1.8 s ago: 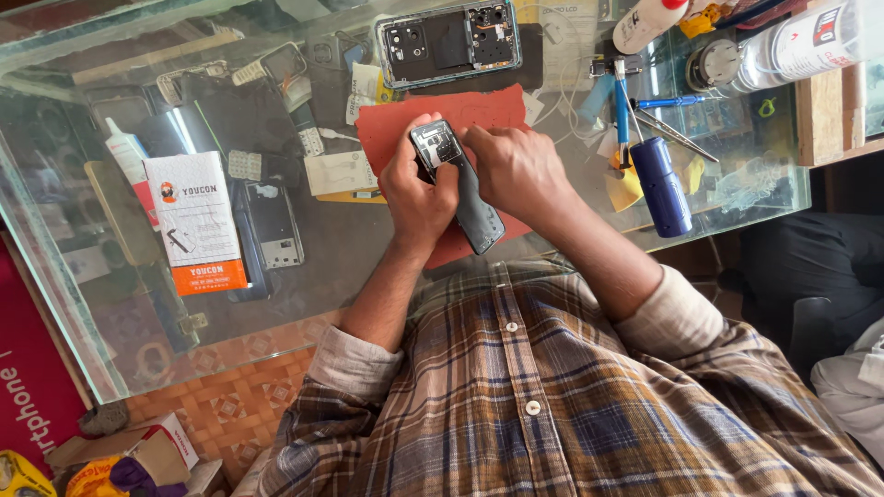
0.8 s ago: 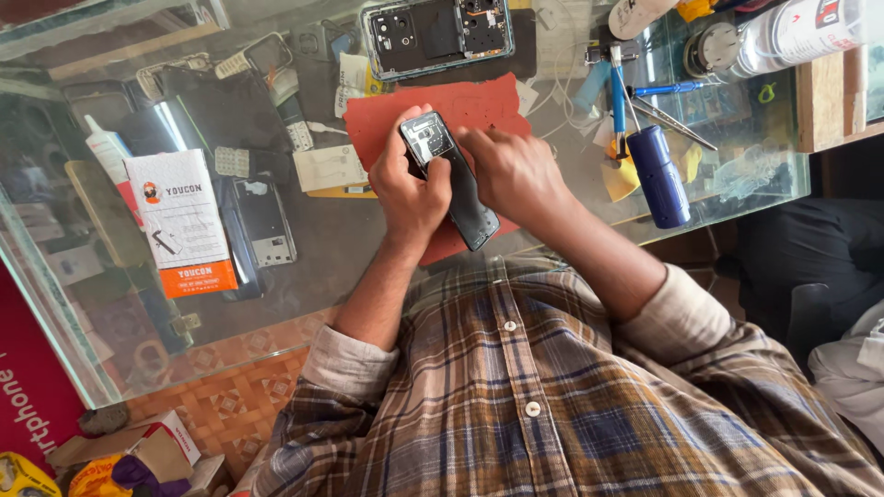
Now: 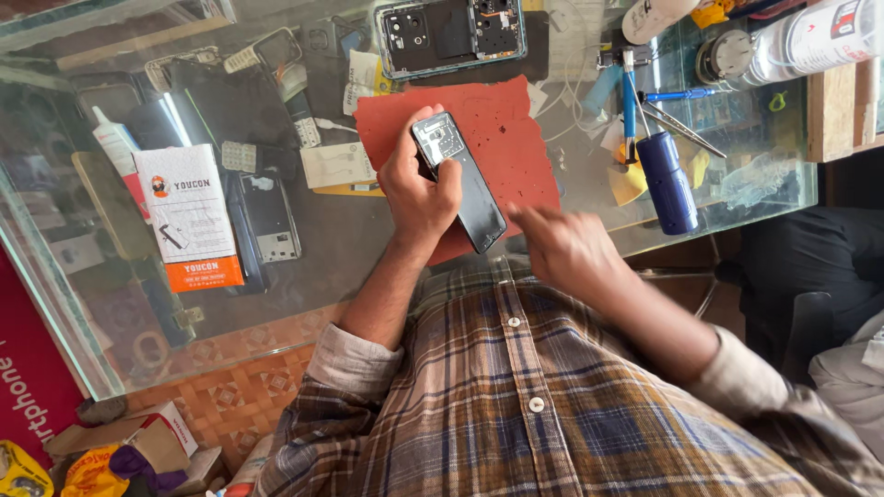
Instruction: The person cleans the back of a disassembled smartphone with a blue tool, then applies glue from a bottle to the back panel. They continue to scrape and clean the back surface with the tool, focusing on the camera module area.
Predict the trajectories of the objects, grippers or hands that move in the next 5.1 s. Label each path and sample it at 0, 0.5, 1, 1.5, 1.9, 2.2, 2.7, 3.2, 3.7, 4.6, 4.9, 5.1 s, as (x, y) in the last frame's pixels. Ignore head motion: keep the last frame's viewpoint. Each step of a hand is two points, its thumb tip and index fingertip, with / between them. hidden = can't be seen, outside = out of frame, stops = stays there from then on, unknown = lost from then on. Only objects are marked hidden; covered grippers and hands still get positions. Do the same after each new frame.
right hand: (533, 231)/(512, 207) (518, 207)/(499, 184) (472, 133)/(458, 114) (470, 145)/(450, 122) (469, 139)/(450, 114) (473, 137)/(454, 113) (472, 140)/(451, 118) (469, 139)/(448, 115) (478, 139)/(461, 115) (532, 239)/(511, 208) (479, 144)/(465, 119) (471, 135)/(456, 112)

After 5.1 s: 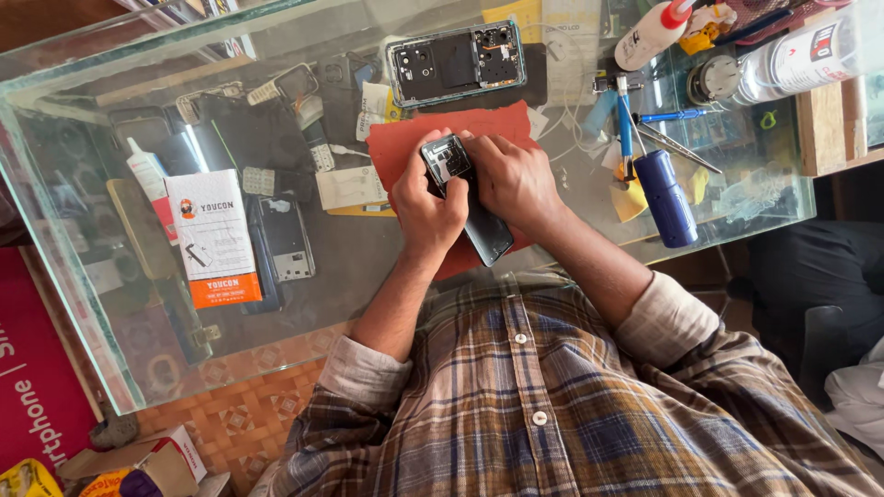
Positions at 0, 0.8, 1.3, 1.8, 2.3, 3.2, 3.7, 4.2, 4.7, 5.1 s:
dark phone back panel: (467, 199) (465, 202) (465, 201) (444, 198) (445, 231) (442, 233) (443, 232) (425, 200) (411, 172) (446, 204)
left hand: (452, 178)/(438, 132) (448, 180)/(435, 134) (449, 186)/(432, 135) (447, 198)/(398, 146) (457, 229)/(424, 203) (454, 229)/(419, 204) (453, 229)/(418, 201) (427, 196)/(373, 160) (400, 155)/(363, 127) (439, 180)/(419, 144)
right hand: (477, 157)/(463, 137) (475, 161)/(464, 135) (540, 260)/(520, 237) (512, 208)/(496, 184) (516, 219)/(500, 198) (511, 220)/(499, 199) (504, 219)/(494, 192) (498, 208)/(488, 189) (495, 202)/(475, 177) (510, 241)/(490, 211)

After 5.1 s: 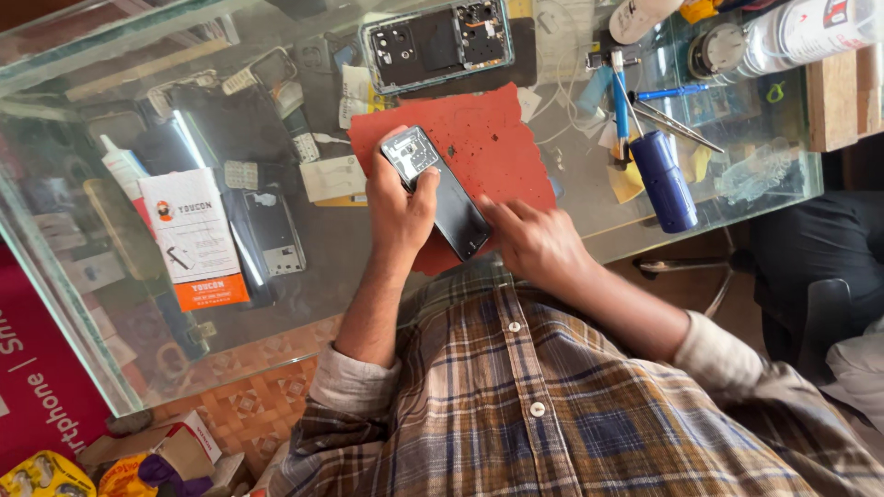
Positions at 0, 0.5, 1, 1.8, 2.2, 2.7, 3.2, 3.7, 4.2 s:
right hand: (504, 228)/(482, 198) (481, 187)/(460, 162) (452, 151)/(430, 129) (468, 159)/(447, 139) (452, 148)/(431, 122) (446, 154)/(426, 124) (455, 145)/(438, 125) (475, 178)/(456, 154) (449, 157)/(426, 126)

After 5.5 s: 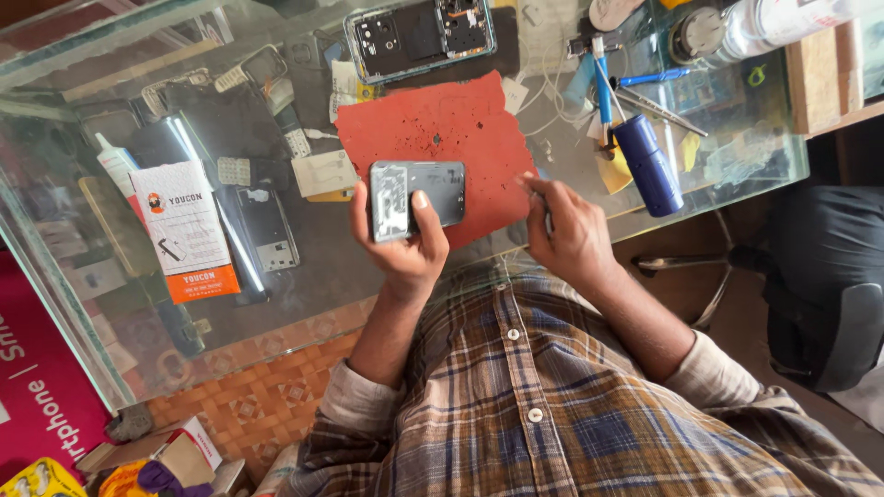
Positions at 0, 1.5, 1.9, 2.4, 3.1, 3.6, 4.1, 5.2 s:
dark phone back panel: (417, 197) (450, 179) stops
small blue-handled brush: (604, 92) (466, 144) (456, 142) (481, 154) (477, 143) (514, 209) (504, 195) (481, 157)
metal tweezers: (543, 210) (574, 166) stops
left hand: (418, 200)/(360, 187) (442, 155)/(425, 129) stops
right hand: (535, 201)/(531, 185) (461, 148)/(447, 129) (457, 151)/(447, 136) (494, 164)/(489, 151) (479, 149)/(471, 135) (521, 217)/(520, 213) (512, 206)/(503, 192) (487, 167)/(484, 157)

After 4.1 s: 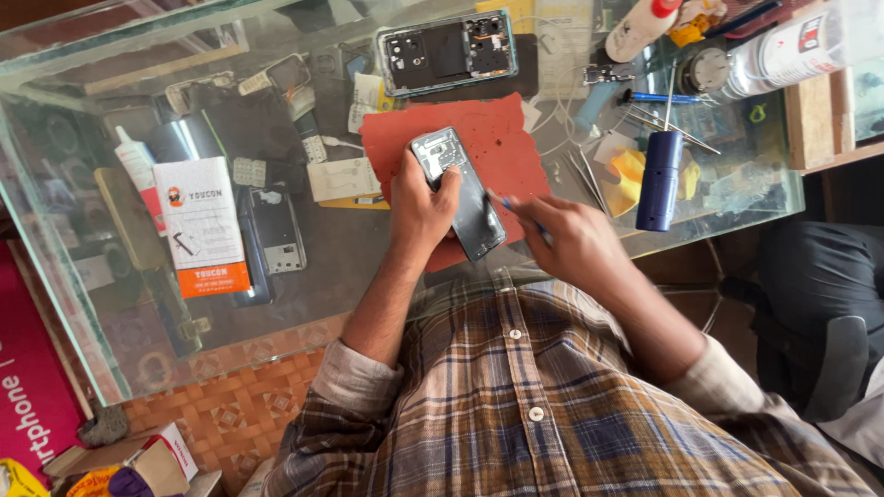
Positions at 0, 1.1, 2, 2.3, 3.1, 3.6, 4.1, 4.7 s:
small blue-handled brush: (515, 210) (494, 172) (459, 161) (453, 155) (490, 121) (496, 124) (511, 139) (549, 239)
right hand: (522, 221)/(513, 207) (499, 182)/(496, 173) (464, 167)/(454, 150) (466, 167)/(454, 151) (473, 124)/(475, 110) (477, 130)/(481, 121) (489, 152)/(495, 147) (534, 251)/(525, 240)

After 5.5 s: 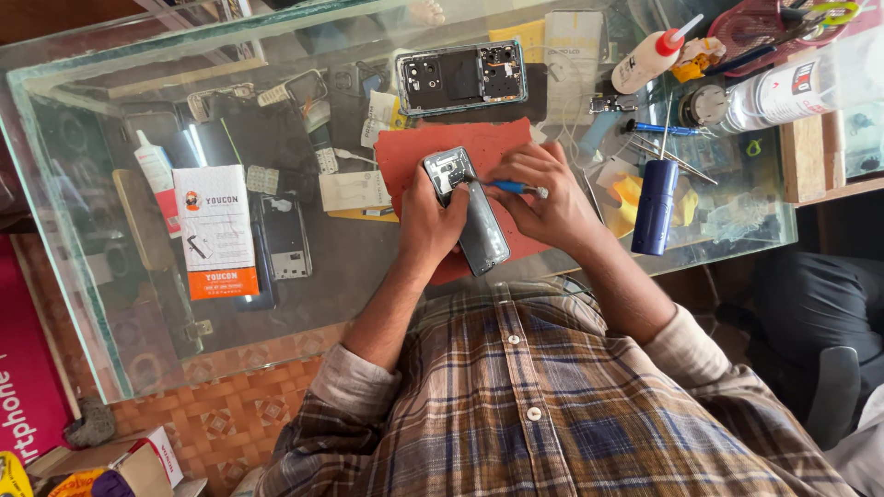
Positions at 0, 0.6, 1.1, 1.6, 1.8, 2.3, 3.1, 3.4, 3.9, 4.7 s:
small blue-handled brush: (508, 186) (513, 184) (516, 185) (498, 155) (503, 154) (565, 264) (537, 247) (497, 178) (490, 137) (557, 254)
left hand: (462, 190)/(449, 168) (446, 168)/(448, 158) (439, 169)/(444, 161) (460, 181)/(448, 155) (459, 185)/(445, 159) (452, 179)/(442, 156) (446, 180)/(434, 156) (463, 199)/(446, 165) (464, 194)/(452, 164) (463, 193)/(451, 178)
right hand: (493, 201)/(493, 186) (495, 199)/(494, 188) (490, 203)/(492, 190) (475, 166)/(477, 151) (481, 173)/(486, 158) (545, 275)/(542, 261) (510, 254)/(510, 239) (473, 186)/(472, 168) (466, 151)/(469, 134) (542, 265)/(554, 258)

